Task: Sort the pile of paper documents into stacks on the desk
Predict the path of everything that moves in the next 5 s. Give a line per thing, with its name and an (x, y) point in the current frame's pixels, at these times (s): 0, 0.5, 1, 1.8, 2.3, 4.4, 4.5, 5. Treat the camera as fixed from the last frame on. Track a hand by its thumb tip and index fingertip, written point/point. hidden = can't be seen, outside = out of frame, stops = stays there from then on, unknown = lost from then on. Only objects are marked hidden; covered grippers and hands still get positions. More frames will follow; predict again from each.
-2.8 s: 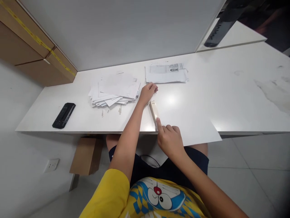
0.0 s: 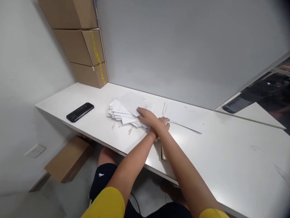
white paper set: (134, 103) (148, 105) (169, 140) (139, 153) (131, 143) (134, 179) (136, 183) (140, 186)
sheet with pencil sketch: hidden hidden (173, 128) (166, 152) (223, 152) stops
left hand: (168, 124)/(170, 121) (171, 122)/(170, 120) (144, 132)/(150, 129) (130, 149)/(127, 146) (120, 150)/(114, 143) (115, 174)/(116, 169) (118, 178)/(116, 172) (123, 179)/(126, 175)
right hand: (138, 116)/(136, 110) (162, 112)/(162, 115) (196, 151)/(192, 150) (191, 183)/(193, 179) (186, 180)/(184, 167) (166, 191)/(161, 177) (158, 184)/(159, 170) (155, 178)/(155, 161)

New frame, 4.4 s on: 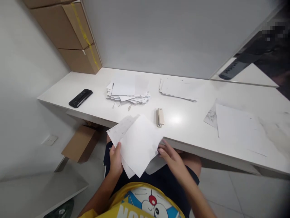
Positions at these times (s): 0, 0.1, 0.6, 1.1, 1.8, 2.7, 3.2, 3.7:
white paper set: (136, 144) (138, 147) (141, 149) (144, 148) (165, 141) (188, 137) (198, 136) (195, 136)
left hand: (120, 142)/(120, 140) (123, 145)/(120, 142) (127, 145)/(129, 144) (127, 141)/(129, 138) (131, 131)/(130, 123) (157, 125)/(163, 122) (152, 126)/(159, 123) (144, 151)/(146, 151)
right hand: (160, 145)/(157, 138) (155, 142)/(156, 135) (152, 139)/(152, 129) (169, 150)/(160, 143) (180, 152)/(177, 152) (209, 136)/(207, 133) (163, 133)/(161, 123) (164, 127)/(160, 126)

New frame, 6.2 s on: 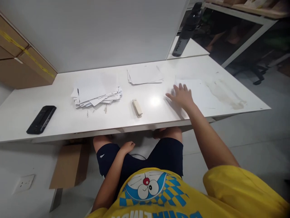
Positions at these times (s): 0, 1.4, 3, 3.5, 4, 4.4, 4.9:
sheet with pencil sketch: hidden (182, 106) (162, 119) hidden hidden hidden hidden
blank white sheet: hidden (188, 103) (165, 117) (153, 93) (144, 75) stops
sheet with a few printed lines: hidden hidden hidden hidden (92, 89) (143, 120) (156, 119)
left hand: (136, 144)/(136, 146) (157, 120)/(143, 106) (134, 117)/(141, 115) (131, 118)/(137, 111) (102, 95)/(101, 95) (125, 121)/(130, 121) (104, 105)/(107, 101)

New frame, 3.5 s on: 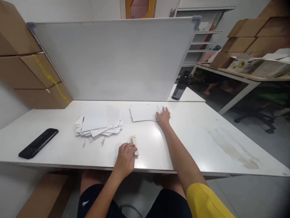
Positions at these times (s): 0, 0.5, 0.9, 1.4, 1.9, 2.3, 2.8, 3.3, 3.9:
blank white sheet: (154, 133) (147, 114) stops
sheet with a few printed lines: hidden (99, 120) (141, 165) (155, 165) (151, 208) (146, 194) hidden hidden hidden
paper with pencil scribbles: hidden hidden (106, 125) (107, 125) (153, 179) (143, 171) (142, 154) (158, 177) (162, 174)
left hand: (130, 156)/(137, 150) (106, 126)/(105, 126) (120, 163)/(126, 163) (105, 137)/(109, 133) (126, 192)/(131, 183) (120, 175)/(120, 168) (121, 158)/(116, 149) (123, 170)/(121, 158) (140, 163)/(143, 147)

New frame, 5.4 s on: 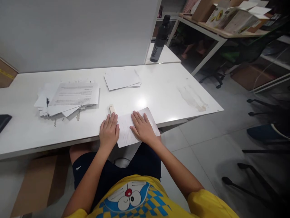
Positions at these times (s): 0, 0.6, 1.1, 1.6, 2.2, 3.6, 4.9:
cream stapler: (112, 113) (113, 117) (115, 116) (117, 117) (117, 117) hidden (112, 113)
paper with pencil scribbles: (135, 128) (150, 112) (124, 81) (123, 82) (122, 80) stops
printed text paper set: (74, 95) (74, 95) (74, 95) (74, 95) (68, 102) (89, 141) (124, 135)
left hand: (118, 125)/(118, 115) (118, 123)/(117, 107) (119, 123)/(117, 109) (120, 123)/(117, 108) (120, 124)/(117, 110) (73, 136)/(85, 127) (94, 144)/(89, 135)
right hand: (131, 129)/(131, 115) (158, 124)/(154, 109) (118, 88)/(117, 80) (104, 88)/(102, 81) (86, 103)/(84, 99) (128, 139)/(113, 135) (142, 127)/(143, 127)

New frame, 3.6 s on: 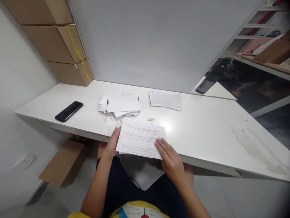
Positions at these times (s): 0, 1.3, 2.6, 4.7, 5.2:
printed text paper set: (141, 139) (160, 148) (171, 139) hidden (167, 99)
left hand: (124, 130)/(130, 126) (133, 144)/(131, 135) (152, 150)/(155, 148) (161, 136)/(161, 124) (160, 137)/(159, 124)
right hand: (164, 155)/(155, 143) (181, 150)/(180, 150) (183, 141)/(188, 133) unknown

